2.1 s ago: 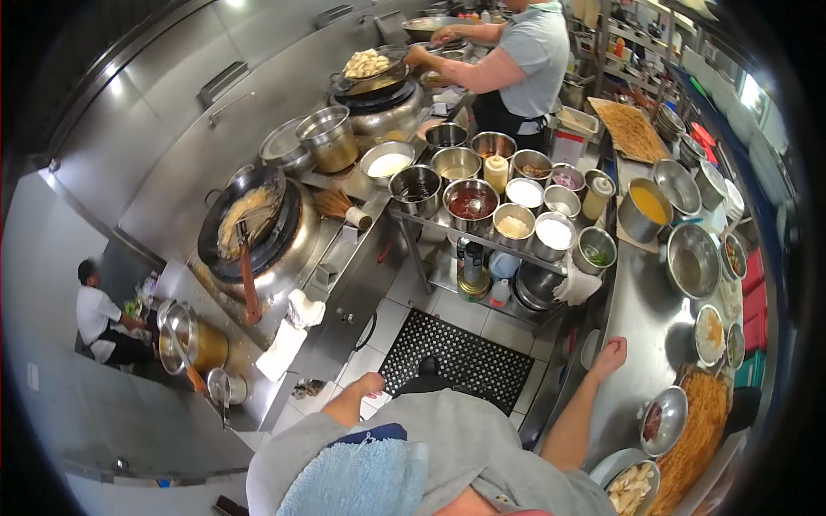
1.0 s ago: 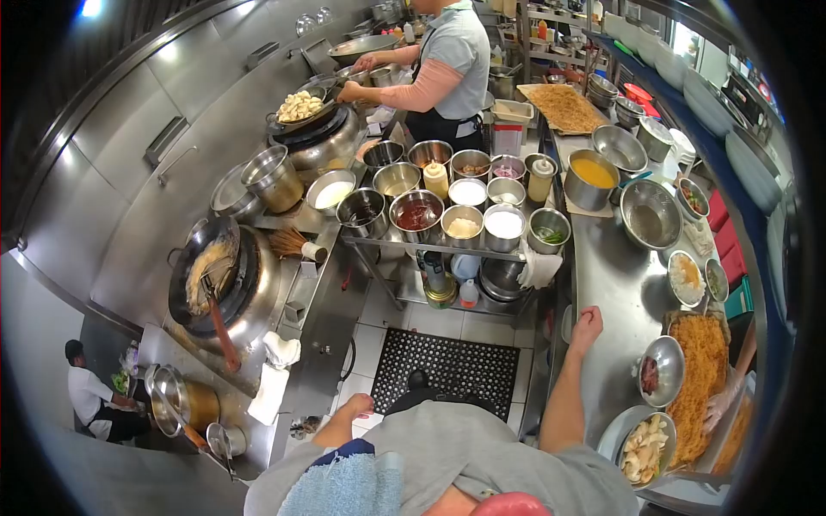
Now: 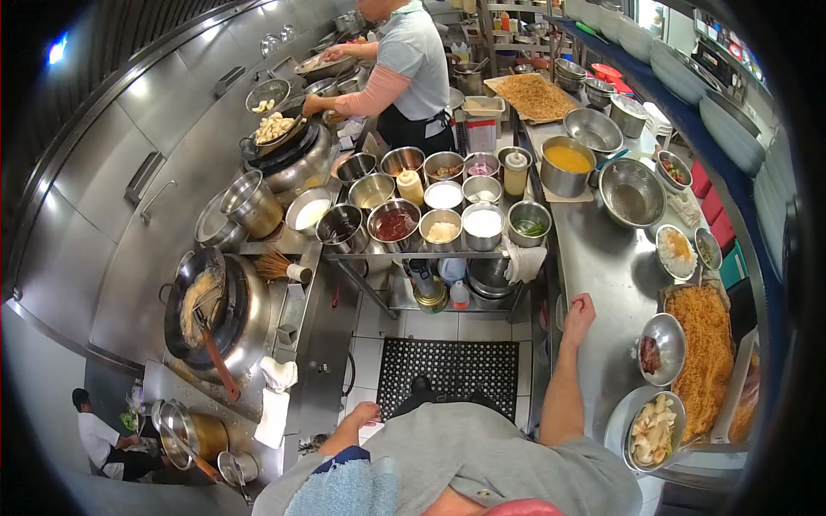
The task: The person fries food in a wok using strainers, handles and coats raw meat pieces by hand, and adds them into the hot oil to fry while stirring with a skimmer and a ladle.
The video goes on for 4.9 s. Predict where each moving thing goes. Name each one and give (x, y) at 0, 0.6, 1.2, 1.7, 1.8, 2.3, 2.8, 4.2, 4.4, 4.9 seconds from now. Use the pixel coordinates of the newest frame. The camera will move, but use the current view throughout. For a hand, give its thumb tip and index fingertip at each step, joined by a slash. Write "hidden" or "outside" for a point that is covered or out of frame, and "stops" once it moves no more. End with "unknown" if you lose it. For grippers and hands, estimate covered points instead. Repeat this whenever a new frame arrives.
long steel ladle with wooden handle: (185, 446) (185, 446) (185, 446) (185, 446) (185, 446) (185, 446) (185, 446) (178, 436) (169, 404) (193, 272)
left hand: (380, 410)/(381, 409) (380, 411)/(383, 411) (379, 414)/(382, 414) (380, 406)/(383, 408) (382, 407)/(384, 410) (383, 413)/(386, 416) (386, 419)/(387, 418) (208, 443)/(206, 445) (212, 423)/(207, 426) (228, 378)/(213, 372)
right hand: (580, 305)/(576, 305) (579, 302)/(575, 303) (578, 302)/(574, 302) (577, 302)/(573, 302) (578, 302)/(574, 302) (578, 302)/(574, 301) (578, 304)/(575, 303) (294, 355)/(291, 353) (214, 391)/(209, 384) (202, 290)/(199, 284)

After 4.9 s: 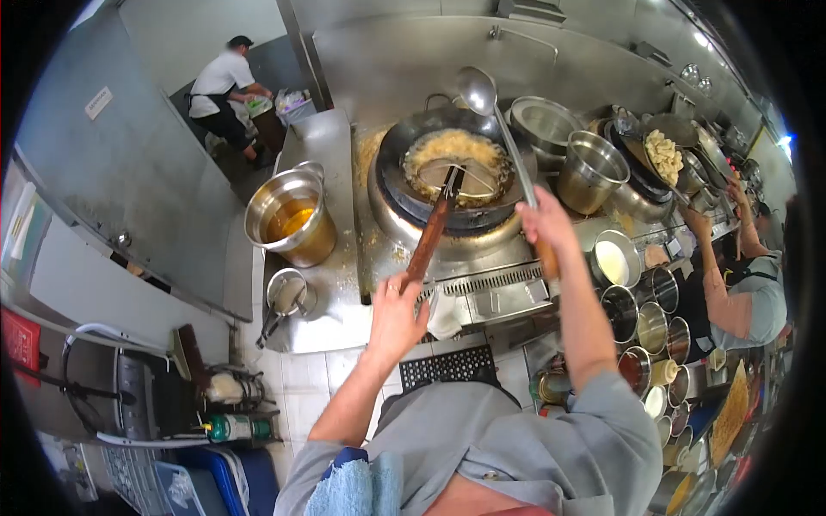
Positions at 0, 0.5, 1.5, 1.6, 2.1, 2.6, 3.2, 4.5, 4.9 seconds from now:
long steel ladle with wooden handle: (516, 161) (506, 161) (521, 191) (520, 201) (541, 201) (524, 169) (533, 199) (510, 171) (547, 185)
left hand: (424, 306)/(422, 281) (422, 290)/(427, 255) (404, 290)/(411, 257) (404, 291)/(410, 260) (407, 296)/(412, 265) (410, 295)/(416, 263) (413, 297)/(420, 263) (409, 293)/(414, 261) (413, 287)/(420, 254)
right hand: (517, 206)/(517, 191) (529, 190)/(527, 179) (538, 242)/(535, 226) (536, 245)/(532, 227) (563, 247)/(559, 226) (535, 198)/(537, 196) (548, 244)/(543, 230) (523, 198)/(524, 194) (568, 227)/(561, 198)

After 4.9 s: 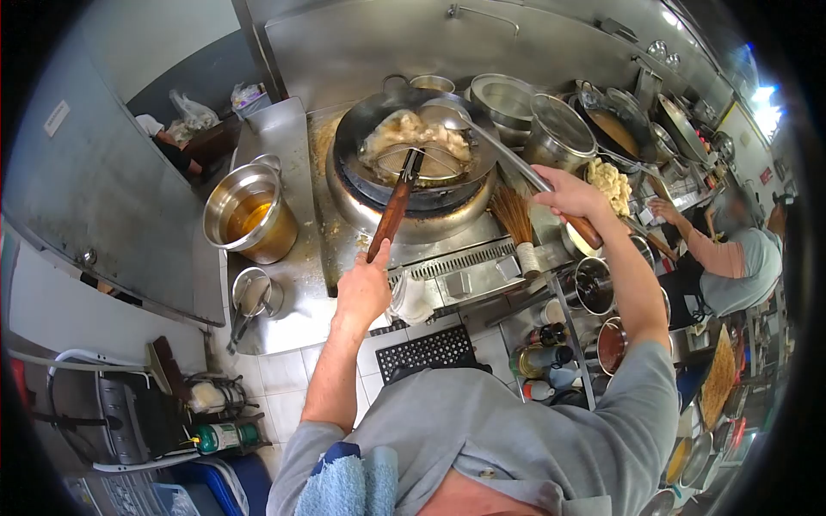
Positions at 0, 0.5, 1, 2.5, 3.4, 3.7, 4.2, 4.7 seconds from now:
long steel ladle with wooden handle: (512, 160) (492, 146) (489, 161) (511, 177) (463, 147) (490, 159) (507, 177) (522, 184)
left hand: (379, 276)/(383, 240) (375, 282)/(379, 249) (381, 281)/(382, 247) (376, 279)/(378, 245) (380, 282)/(380, 247) (384, 281)/(382, 248) (396, 283)/(393, 248) (391, 279)/(391, 244)
right hand: (537, 201)/(528, 172) (503, 178)/(500, 167) (510, 192)/(506, 183) (540, 220)/(530, 197) (481, 183)/(473, 159) (521, 202)/(508, 171) (529, 221)/(524, 189) (543, 231)/(537, 200)

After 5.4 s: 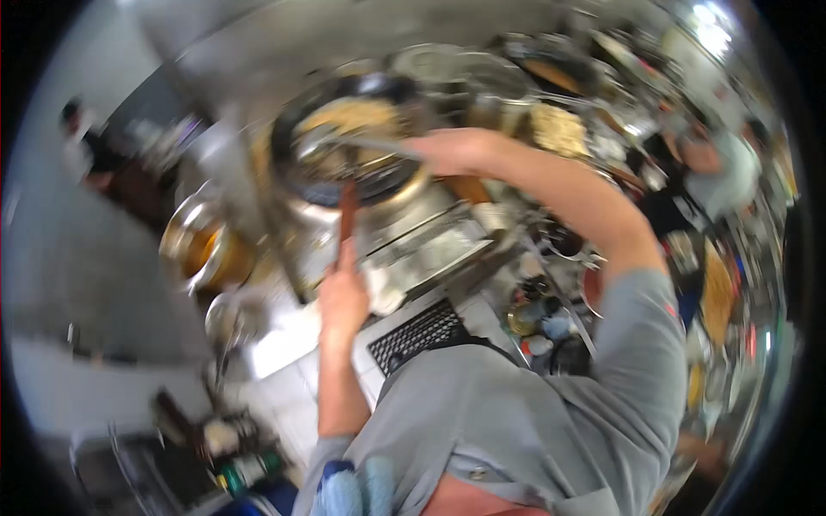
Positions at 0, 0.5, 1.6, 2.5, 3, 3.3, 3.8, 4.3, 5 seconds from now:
long steel ladle with wooden handle: (381, 146) (441, 120) (448, 137) (444, 137) (463, 155) (451, 161) (450, 155) stops
wire strainer with wooden handle: (350, 187) (353, 176) (345, 173) (330, 169) (330, 174) (321, 172) (303, 160) stops
left hand: (360, 274)/(348, 240) (348, 280)/(339, 245) (355, 282)/(336, 246) (324, 258)/(309, 230) (323, 267)/(311, 238) (309, 262)/(297, 234) (280, 234)/(282, 218) (264, 223)/(271, 220) (270, 236)/(274, 226)
right hand: (433, 170)/(404, 150) (460, 160)/(449, 138) (484, 177)/(471, 153) (471, 177)/(460, 157) (486, 201)/(476, 172) (474, 203)/(464, 185) (458, 173)/(465, 176) (463, 168)/(466, 172) (452, 179)/(455, 181)

